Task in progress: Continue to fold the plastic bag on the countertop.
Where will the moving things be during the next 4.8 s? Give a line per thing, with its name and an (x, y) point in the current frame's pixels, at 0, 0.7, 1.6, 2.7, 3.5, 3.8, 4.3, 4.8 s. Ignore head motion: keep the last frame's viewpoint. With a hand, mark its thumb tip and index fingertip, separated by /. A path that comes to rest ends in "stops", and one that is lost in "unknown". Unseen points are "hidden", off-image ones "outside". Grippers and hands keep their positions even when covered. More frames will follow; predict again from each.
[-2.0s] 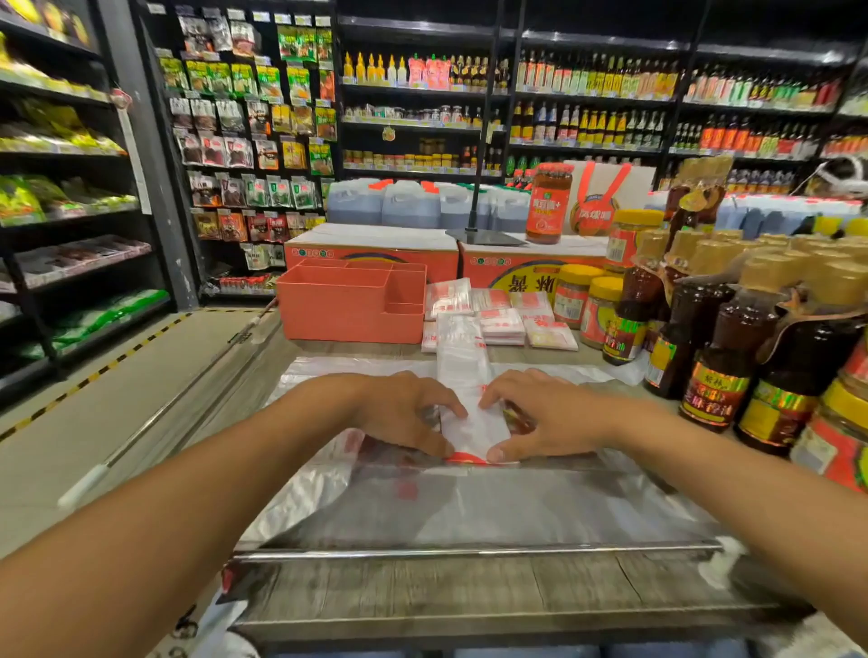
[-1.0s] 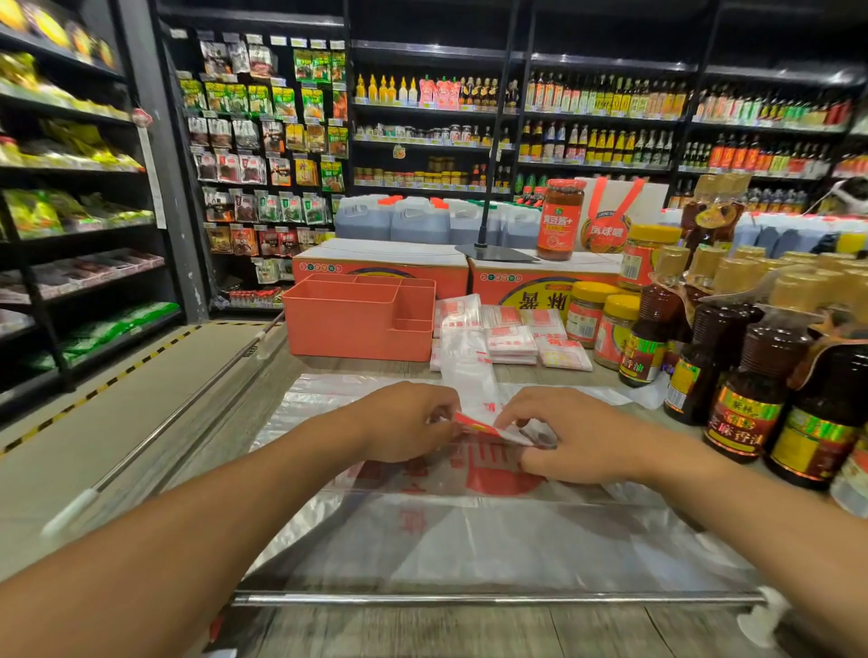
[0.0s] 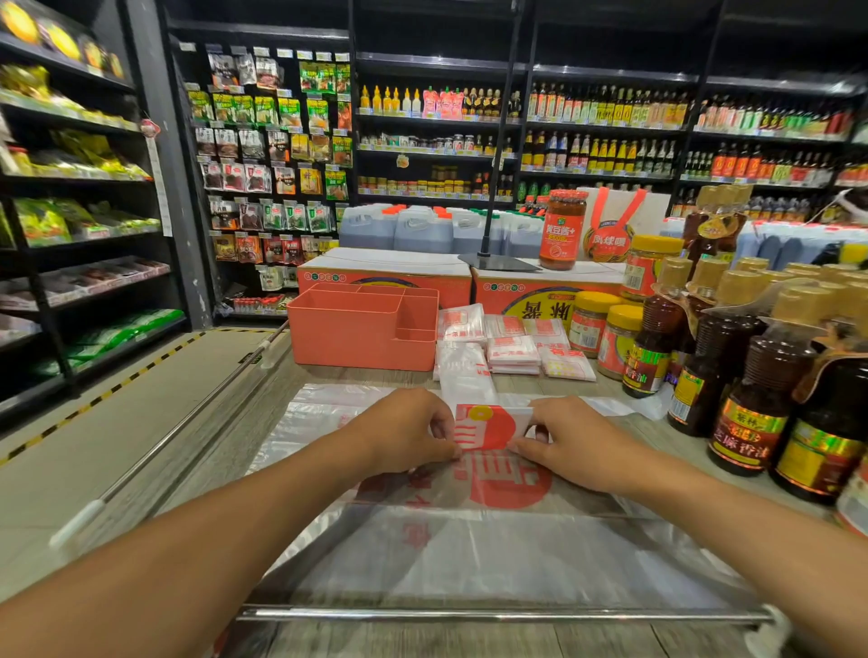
left hand: (463, 447)/(451, 447) (456, 426)/(427, 451) (463, 428)/(463, 413) (461, 416)/(454, 411) (459, 427)/(458, 400) (458, 421)/(459, 401) (457, 436)/(466, 416) (455, 407)/(451, 406)
right hand: (506, 440)/(510, 445) (501, 427)/(505, 406) (502, 427)/(496, 411) (503, 419)/(498, 411) (506, 429)/(495, 409) (508, 431)/(509, 423) (493, 421)/(491, 409) (506, 426)/(503, 434)

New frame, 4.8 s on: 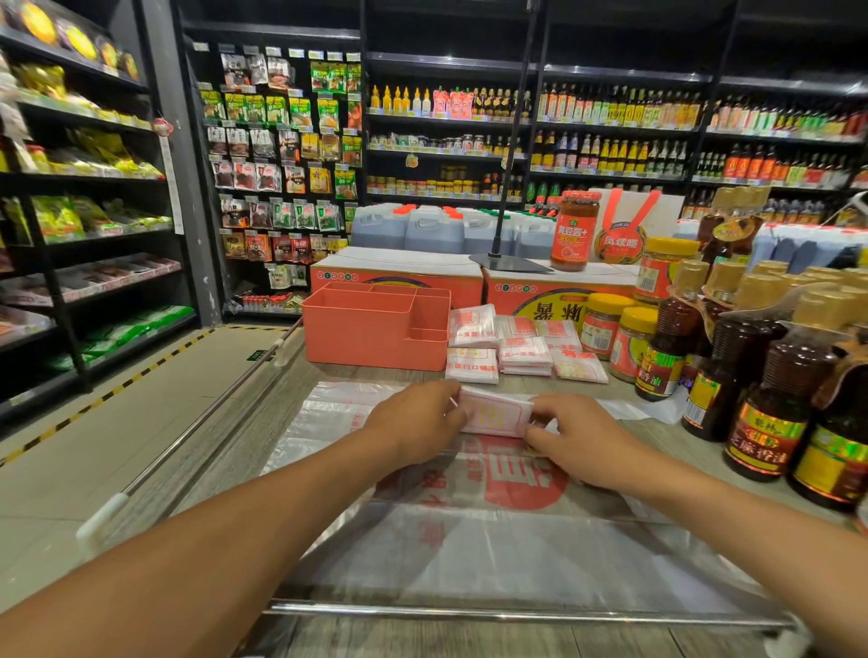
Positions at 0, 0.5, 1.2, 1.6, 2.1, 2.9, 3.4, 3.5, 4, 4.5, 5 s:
white plastic bag with red print: (494, 414) (487, 416) (490, 438) (491, 441) (493, 439) (508, 418) (490, 348) (481, 340) (465, 347) (464, 347) (474, 348)
left hand: (469, 407)/(464, 407) (473, 414)/(466, 389) (488, 447)/(487, 406) (489, 447)/(487, 406) (487, 443)/(488, 407) (487, 429)/(475, 430) (479, 442)/(454, 415) (480, 443)/(455, 417) (480, 443)/(455, 415) (479, 443)/(454, 420) (475, 440)/(471, 403)
right hand: (520, 427)/(516, 435) (518, 423)/(504, 382) (493, 458)/(487, 407) (492, 461)/(489, 411) (497, 452)/(488, 408) (518, 406)/(518, 399) (517, 350)/(514, 349) (506, 343)/(500, 341) (472, 358)/(481, 355) (471, 362)/(474, 344) (512, 435)/(503, 407)

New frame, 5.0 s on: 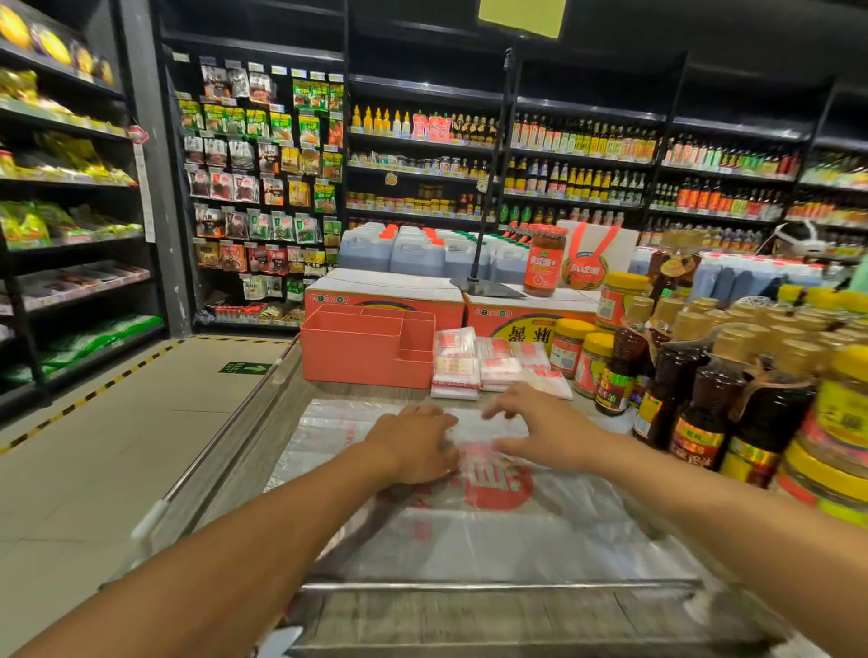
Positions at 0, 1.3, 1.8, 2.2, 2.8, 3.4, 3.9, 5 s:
white plastic bag with red print: (464, 486) (477, 438) (506, 340) (473, 392) (452, 471) (455, 476) (456, 475) (445, 465)
left hand: (461, 451)/(456, 418) (355, 384)/(366, 391) (332, 181)/(344, 172) (343, 261)/(363, 254) (353, 400)/(367, 377) (428, 443)/(409, 423) (423, 443)/(407, 417) (414, 432)/(405, 407)
right hand: (493, 446)/(484, 422) (580, 427)/(576, 425) (620, 217)/(606, 224) (556, 313)/(551, 325) (513, 414)/(514, 423) (544, 426)/(524, 406) (573, 406)/(563, 396) (487, 542)/(475, 505)

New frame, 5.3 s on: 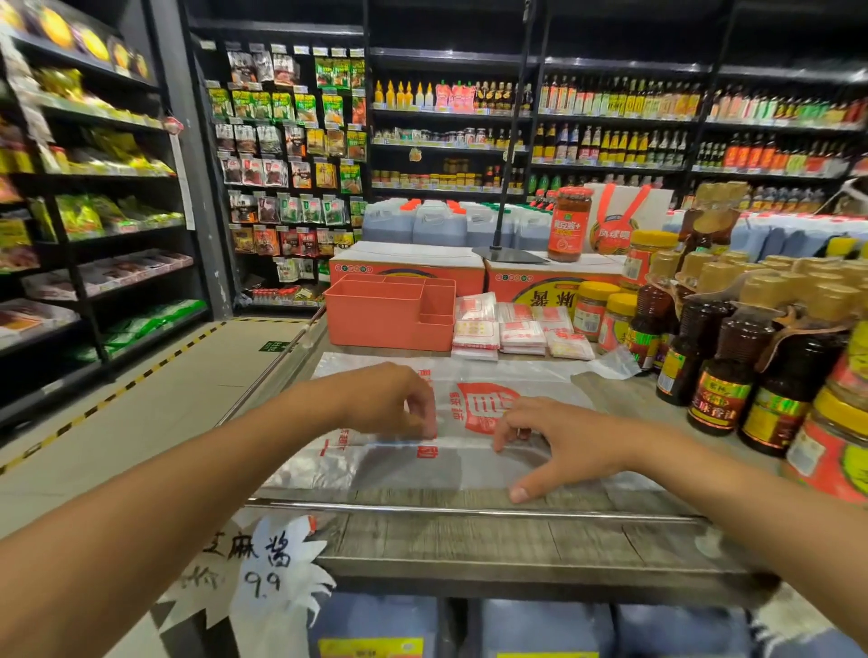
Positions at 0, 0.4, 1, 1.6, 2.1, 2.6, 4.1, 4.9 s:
white plastic bag with red print: (464, 421) (464, 411) (459, 404) (456, 403) (458, 409) (458, 410) (468, 408) (462, 402)
left hand: (434, 430)/(428, 431) (402, 454)/(423, 438) (368, 410)/(386, 384) (443, 462)/(442, 441) (427, 464)/(433, 439) (382, 466)/(394, 441) (405, 456)/(402, 433) (380, 413)/(388, 411)
right hand: (509, 491)/(494, 449) (510, 475)/(498, 445) (536, 413)/(529, 410) (506, 423)/(492, 399) (460, 476)/(442, 451) (513, 487)/(503, 437) (536, 452)/(527, 416) (533, 412)/(531, 422)

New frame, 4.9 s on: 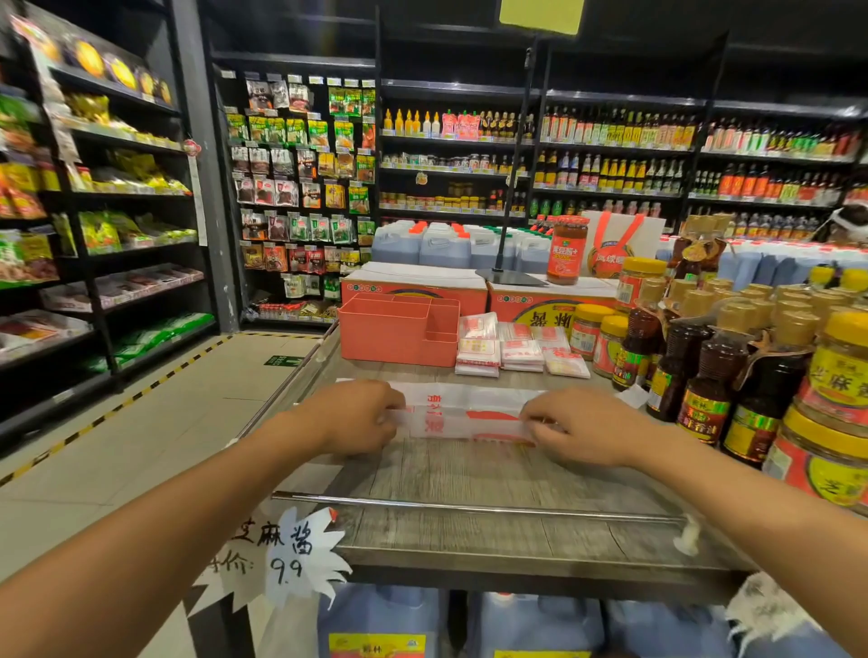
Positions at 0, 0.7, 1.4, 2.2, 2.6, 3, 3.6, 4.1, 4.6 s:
left hand: (391, 421)/(398, 420) (443, 440)/(452, 409) (448, 452)/(439, 415) (412, 436)/(410, 411) (420, 444)/(411, 412) (415, 440)/(411, 410) (415, 441)/(411, 413) (416, 436)/(412, 411) (420, 440)/(416, 419)
right hand: (530, 422)/(528, 432) (514, 393)/(509, 397) (462, 471)/(454, 433) (423, 420)/(438, 431) (430, 431)/(443, 430) (413, 398)/(430, 385) (498, 416)/(516, 392) (500, 425)/(499, 391) (487, 438)/(480, 417)

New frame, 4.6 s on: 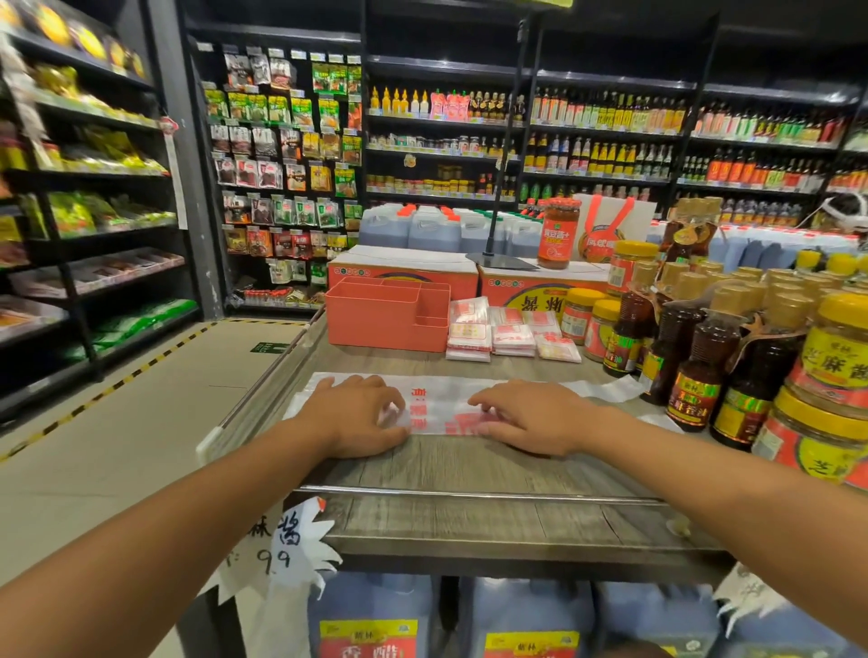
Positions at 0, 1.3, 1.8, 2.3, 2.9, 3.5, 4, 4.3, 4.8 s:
white plastic bag with red print: (454, 406) (448, 404) (450, 393) (451, 379) (450, 385) (454, 386) (459, 386) (461, 386) (448, 387)
left hand: (411, 426)/(406, 405) (419, 421)/(409, 393) (411, 412)/(413, 382) (400, 369)/(407, 346) (417, 390)/(414, 373) (391, 383)/(381, 368) (389, 394)/(381, 371) (391, 395)/(382, 370) (400, 398)/(388, 370)
right hand: (479, 423)/(472, 402) (461, 426)/(455, 394) (476, 413)/(458, 384) (474, 377)/(469, 375) (463, 381)/(465, 361) (448, 393)/(458, 370) (538, 391)/(554, 372) (516, 381)/(543, 374) (449, 394)/(450, 390)

